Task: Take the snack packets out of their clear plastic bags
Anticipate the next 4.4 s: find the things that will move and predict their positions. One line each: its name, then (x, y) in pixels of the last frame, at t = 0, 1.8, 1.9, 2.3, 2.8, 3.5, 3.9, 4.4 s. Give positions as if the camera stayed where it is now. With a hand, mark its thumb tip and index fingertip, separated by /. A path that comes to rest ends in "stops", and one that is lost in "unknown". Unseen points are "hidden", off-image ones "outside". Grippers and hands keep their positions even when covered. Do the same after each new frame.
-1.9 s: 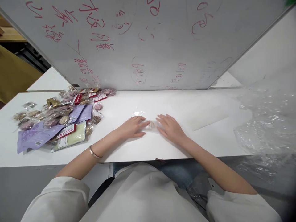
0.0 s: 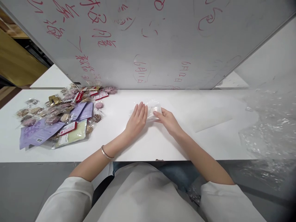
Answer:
flat clear plastic bag: (202, 113) (202, 113) (196, 106) (174, 115) (204, 59) (158, 110) (154, 120) (155, 118)
round pink snack packet: (99, 105) (99, 105) (99, 105) (99, 105) (115, 108) (148, 112) (148, 114) (147, 116)
left hand: (142, 117)/(149, 105) (153, 115)/(155, 112) (154, 115)/(155, 113) (148, 112)/(150, 108) (103, 105)/(95, 103) (148, 116)/(154, 106) (149, 117)/(152, 112) (113, 95)/(114, 89)
right hand: (155, 112)/(151, 109) (209, 88)/(212, 88) (205, 92)/(212, 93) (180, 100)/(176, 100) (221, 92)/(209, 89) (164, 96)/(164, 99) (165, 109)/(165, 109) (167, 110)/(169, 112)

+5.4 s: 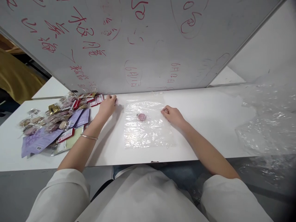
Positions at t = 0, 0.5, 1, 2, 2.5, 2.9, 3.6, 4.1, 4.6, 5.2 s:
flat clear plastic bag: (148, 122) (148, 123) (145, 124) (143, 125) (142, 122) (144, 119) (146, 117) (142, 116) (143, 120) (143, 110)
round pink snack packet: (114, 101) (153, 120) (153, 122) (152, 125) (153, 123) (154, 123) (156, 120) hidden hidden hidden
round dark pink snack packet: (108, 98) (148, 128) (145, 129) (139, 131) (137, 126) (137, 124) (138, 120) hidden hidden hidden
left hand: (116, 104)/(118, 100) (150, 142)/(156, 121) (151, 130)/(150, 119) (132, 143)/(138, 132) (134, 117)/(131, 124) (141, 135)/(146, 122) (133, 116)/(130, 108) (128, 121)/(131, 118) (132, 126)/(136, 119) (131, 118)/(135, 109)
right hand: (162, 112)/(163, 114) (161, 134)/(163, 123) (167, 144)/(155, 136) (163, 145)/(157, 143) (154, 116)/(159, 121) (154, 115)/(154, 111) (156, 116)/(160, 114) (161, 119)/(156, 116) (154, 127)/(150, 118) (151, 111)/(151, 101)

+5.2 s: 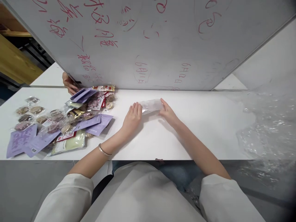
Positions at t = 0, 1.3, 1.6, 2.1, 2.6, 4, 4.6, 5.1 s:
flat clear plastic bag: (151, 107) (229, 95) (230, 93) (231, 89) (233, 84) (233, 84) (233, 84) hidden
large crinkled clear plastic bag: hidden hidden hidden hidden (267, 127) (150, 120) (154, 126) (165, 118)
left hand: (137, 114)/(142, 105) (153, 117)/(153, 102) (150, 114)/(149, 99) (152, 118)/(155, 108) (154, 121)/(158, 116) (138, 111)/(150, 117) (142, 116)/(145, 113) (117, 104)/(115, 97)
right hand: (158, 108)/(158, 99) (240, 97)/(231, 92) (219, 76)/(217, 77) (215, 89)/(217, 81) (237, 104)/(238, 107) (168, 101)/(166, 105) (178, 95)/(177, 101) (202, 104)/(210, 96)

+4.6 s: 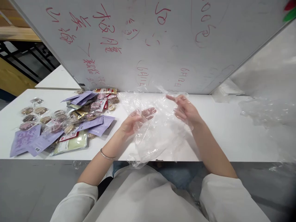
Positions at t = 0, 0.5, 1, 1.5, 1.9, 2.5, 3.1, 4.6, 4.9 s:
large crinkled clear plastic bag: (155, 126) (165, 120) (177, 116) (169, 115) (164, 116) (167, 117) (162, 116) (156, 111) (157, 112)
round beige snack packet: (111, 108) (111, 108) (111, 108) (111, 108) (111, 108) (111, 108) (111, 108) (146, 118) (147, 118)
dark brown snack packet: (114, 101) (115, 100) (117, 100) (119, 100) (120, 97) (173, 114) (173, 114) hidden hidden
long gold and red snack packet: (106, 91) (106, 91) (106, 91) (106, 91) (106, 91) (106, 91) (128, 84) (156, 114) (159, 115)
left hand: (143, 117)/(146, 114) (119, 105)/(117, 99) (116, 109)/(113, 102) (116, 108)/(118, 98) (114, 97)/(114, 97) (141, 102)/(141, 100) (131, 90)/(133, 84) (136, 111)/(134, 116) (149, 120)/(155, 110)
right hand: (177, 98)/(176, 103) (200, 107)/(208, 100) (162, 118)/(166, 108) (155, 124)/(156, 110) (152, 125)/(152, 112) (173, 106)/(171, 102) (160, 118)/(170, 106) (174, 110)/(178, 119) (169, 118)/(169, 107)

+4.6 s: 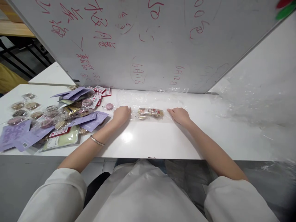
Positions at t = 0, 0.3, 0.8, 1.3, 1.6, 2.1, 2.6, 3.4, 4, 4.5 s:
large crinkled clear plastic bag: (151, 109) (152, 110) (150, 114) (151, 120) (154, 121) (149, 120) (149, 120) (151, 117) (151, 107) (151, 104)
round beige snack packet: (142, 116) (142, 116) (144, 116) hidden hidden hidden hidden (144, 116) (145, 107) (146, 100)
dark brown snack packet: hidden hidden (157, 119) (157, 125) (157, 126) (155, 123) (155, 120) (156, 116) (154, 104) (158, 101)
long gold and red snack packet: (151, 112) (153, 112) (150, 120) (149, 125) (149, 125) (149, 126) (149, 122) (149, 119) (150, 110) (150, 105)
left hand: (130, 108)/(129, 113) (143, 117)/(149, 107) (136, 115)/(134, 118) (127, 123)/(122, 124) (142, 130)/(149, 121) (133, 126)/(141, 121) (130, 119)/(132, 114) (136, 122)/(139, 115) (134, 115)/(139, 104) (136, 109)/(142, 96)
right hand: (169, 108)/(172, 117) (164, 115)/(163, 105) (164, 118)/(159, 117) (172, 116)/(175, 123) (175, 105)/(178, 106) (166, 136)/(158, 123) (168, 117)/(169, 113) (166, 124)/(166, 112) (162, 106)/(159, 106) (160, 99)/(155, 102)

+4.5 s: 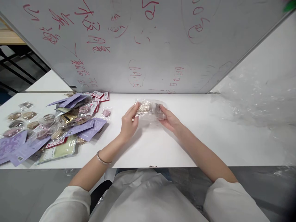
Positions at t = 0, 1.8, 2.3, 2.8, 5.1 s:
smooth clear plastic bag: hidden hidden hidden (221, 110) (178, 104)
heap of crumpled clear plastic bags: (257, 100) (257, 100) (279, 98) (241, 111) (213, 122)
left hand: (135, 116)/(140, 102) (148, 117)/(147, 117) (148, 119)/(150, 120) (150, 120)/(151, 119) (159, 113)/(158, 112)

